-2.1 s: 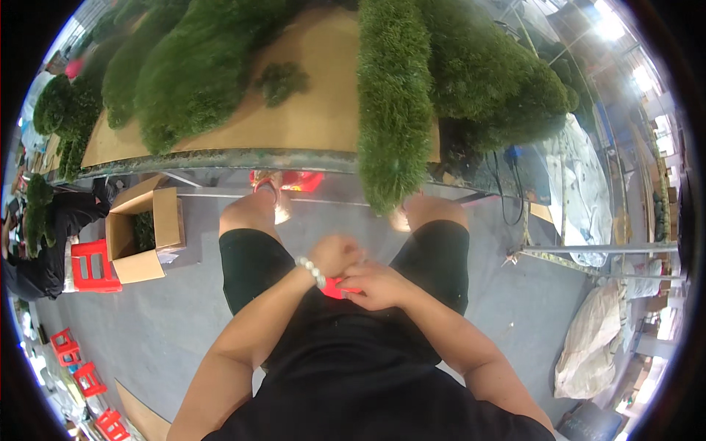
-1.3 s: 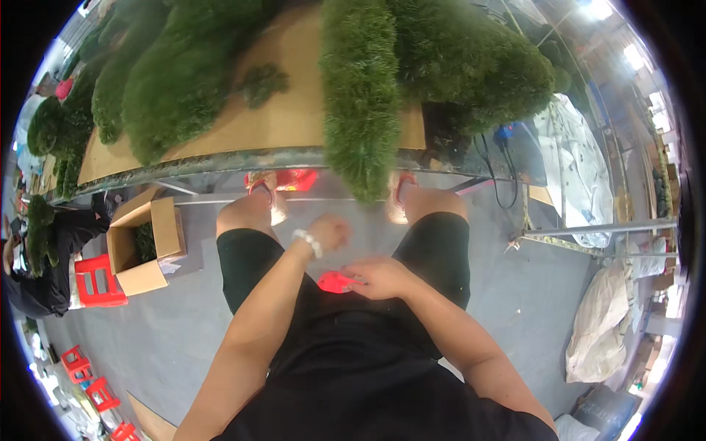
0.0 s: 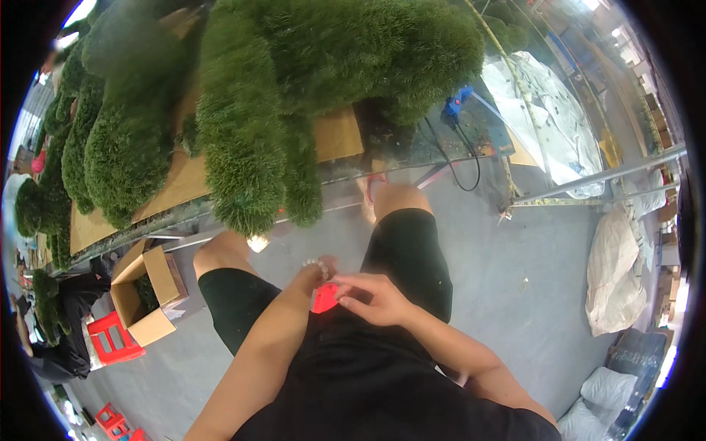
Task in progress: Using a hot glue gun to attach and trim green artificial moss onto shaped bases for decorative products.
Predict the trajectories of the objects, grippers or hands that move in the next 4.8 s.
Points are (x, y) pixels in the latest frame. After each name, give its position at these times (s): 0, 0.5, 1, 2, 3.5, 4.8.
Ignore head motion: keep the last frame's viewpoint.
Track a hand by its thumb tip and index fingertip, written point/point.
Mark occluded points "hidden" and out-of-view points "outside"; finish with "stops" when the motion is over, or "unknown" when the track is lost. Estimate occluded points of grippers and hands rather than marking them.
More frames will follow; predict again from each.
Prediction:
blue hot glue gun: (456, 104) (456, 104) (456, 104) (456, 104) (456, 104) (499, 131)
left hand: (329, 275)/(329, 264) (294, 258)/(299, 244) (324, 253)/(328, 246) (314, 262)/(307, 246) (326, 265)/(323, 250) (319, 267)/(315, 253)
right hand: (345, 300)/(334, 277) (329, 335)/(316, 321) (324, 295)/(315, 289) (317, 247)/(320, 222) (479, 103)/(486, 99) (503, 155)/(495, 146)

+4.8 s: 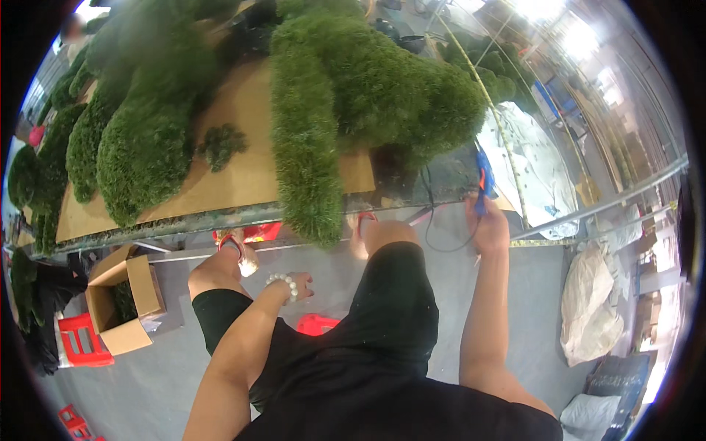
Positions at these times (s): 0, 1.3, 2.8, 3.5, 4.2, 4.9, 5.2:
blue hot glue gun: (484, 179) (442, 250) (442, 240) (442, 237) (445, 236) (474, 214) (472, 157)
left hand: (311, 295)/(306, 283) (300, 256)/(304, 245) (238, 166)/(228, 161) (215, 121)/(214, 122) (272, 173)/(271, 163) stops
right hand: (487, 199)/(480, 192) (436, 263)/(421, 229) (459, 240)/(432, 221) (456, 238)/(431, 219) (456, 240)/(432, 220) (458, 212)/(453, 204) (467, 155)/(461, 163)

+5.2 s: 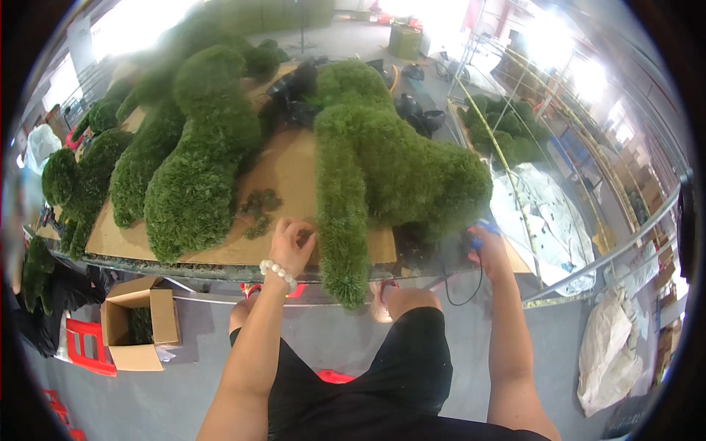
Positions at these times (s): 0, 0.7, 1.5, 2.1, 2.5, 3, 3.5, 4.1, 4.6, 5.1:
large moss-covered dog figure: (382, 163) (382, 163) (384, 258) (392, 253) (370, 192) (371, 189) (369, 186) (344, 184) (306, 175) (303, 182)
small green moss sprig: (302, 236) hidden hidden hidden hidden (293, 346) hidden hidden hidden hidden
left hand: (309, 238)/(307, 228) (320, 186)/(323, 190) (279, 326)/(309, 309) (280, 323)/(307, 323) (289, 291)/(303, 287) (291, 336)/(294, 342) (323, 344)/(325, 350) (387, 218)/(371, 186) (315, 92)/(293, 78) (288, 81)/(272, 72)
right hand: (480, 227)/(475, 234) (490, 182)/(467, 171) (551, 333)/(540, 249) (480, 335)/(508, 268) (457, 234)/(482, 203) (474, 234)/(488, 212) (464, 229)/(480, 213) (410, 262)/(448, 193) (339, 279)/(377, 182) (319, 320)/(308, 287)

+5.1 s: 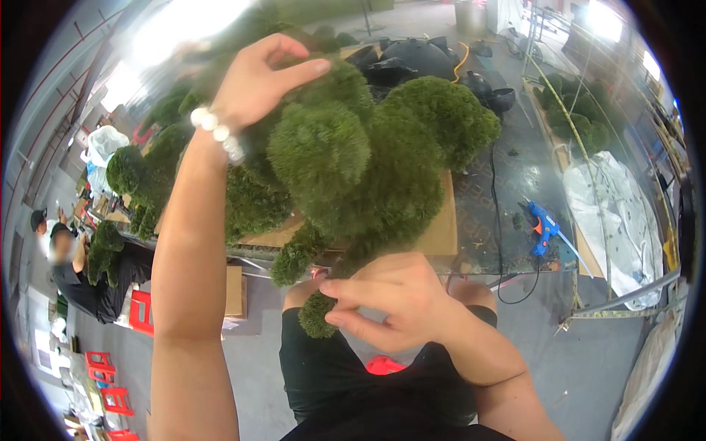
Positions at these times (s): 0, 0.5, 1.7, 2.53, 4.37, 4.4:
large moss-covered dog figure: (364, 165) (374, 174) (386, 193) (403, 184) (368, 194) (368, 194)
left hand: (318, 66)/(302, 59) (357, 67)/(328, 58) (440, 107)/(404, 89) (446, 89)/(426, 79) (325, 403)/(336, 396) (337, 397)/(348, 389)
right hand: (343, 313)/(330, 280) (281, 260)/(310, 217) (404, 347)/(402, 317) (307, 232)/(320, 227) (411, 332)/(413, 321) (408, 334)/(410, 320)

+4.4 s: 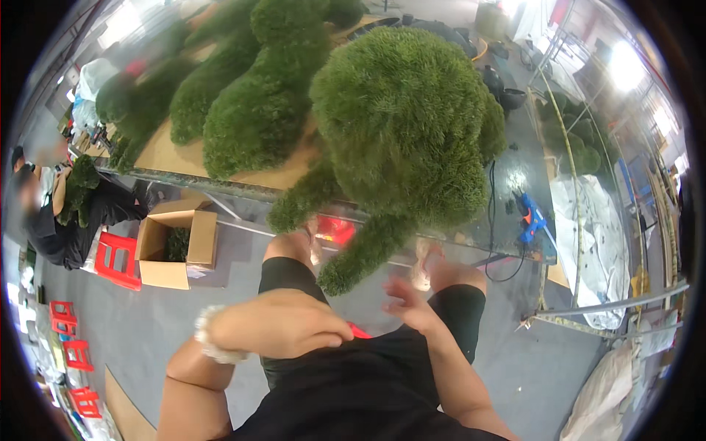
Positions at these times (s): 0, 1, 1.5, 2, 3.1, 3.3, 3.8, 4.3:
large moss-covered dog figure: (404, 138) (404, 138) (404, 138) (404, 138) (390, 141) (392, 139) (488, 160) (412, 125)
left hand: (338, 351)/(347, 343) (393, 270)/(379, 245) (186, 185)/(189, 164) (199, 269)/(189, 263) (310, 212)/(300, 195) (296, 199)/(289, 184) (475, 79)/(471, 44) (412, 22)/(399, 11)
right hand: (390, 298)/(392, 285) (400, 293)/(385, 297) (402, 287)/(397, 288) (403, 282)/(395, 285) (400, 278)/(388, 279) (401, 278)/(389, 279) (390, 289)/(385, 279) (394, 289)/(389, 282)

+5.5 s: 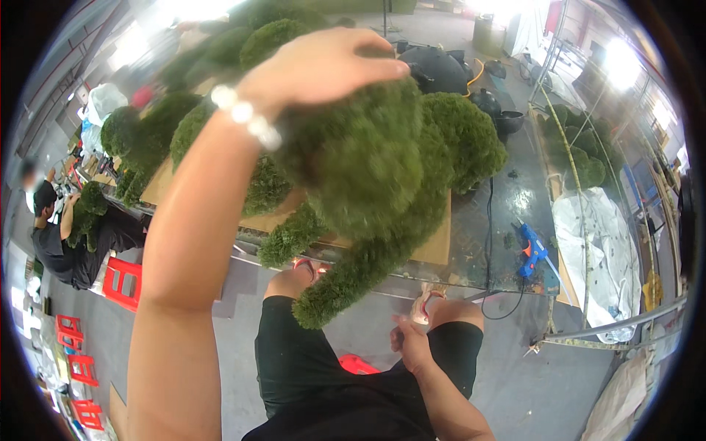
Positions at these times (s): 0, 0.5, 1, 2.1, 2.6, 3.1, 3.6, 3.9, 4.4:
large moss-covered dog figure: (375, 165) (401, 194) (405, 180) (434, 210) (438, 227) (441, 220) (447, 218) (453, 211) (451, 205)
small green moss sprig: hidden hidden hidden hidden (536, 350) (509, 286) (513, 286) (509, 355) hidden
left hand: (400, 72)/(379, 48) (448, 135)/(434, 88) (245, 65)/(274, 48) (321, 304)/(320, 298) (386, 285)/(395, 236) (439, 242)/(482, 216) (425, 245)/(480, 215) (427, 278)/(474, 219) (321, 298)/(330, 289)
right hand: (402, 317)/(390, 320) (399, 321)/(391, 320) (391, 329)/(388, 318) (494, 306)/(494, 303) (517, 315)/(564, 278) (464, 264)/(499, 209) (475, 262)/(505, 206) (481, 326)/(504, 297) (548, 303)/(559, 282)

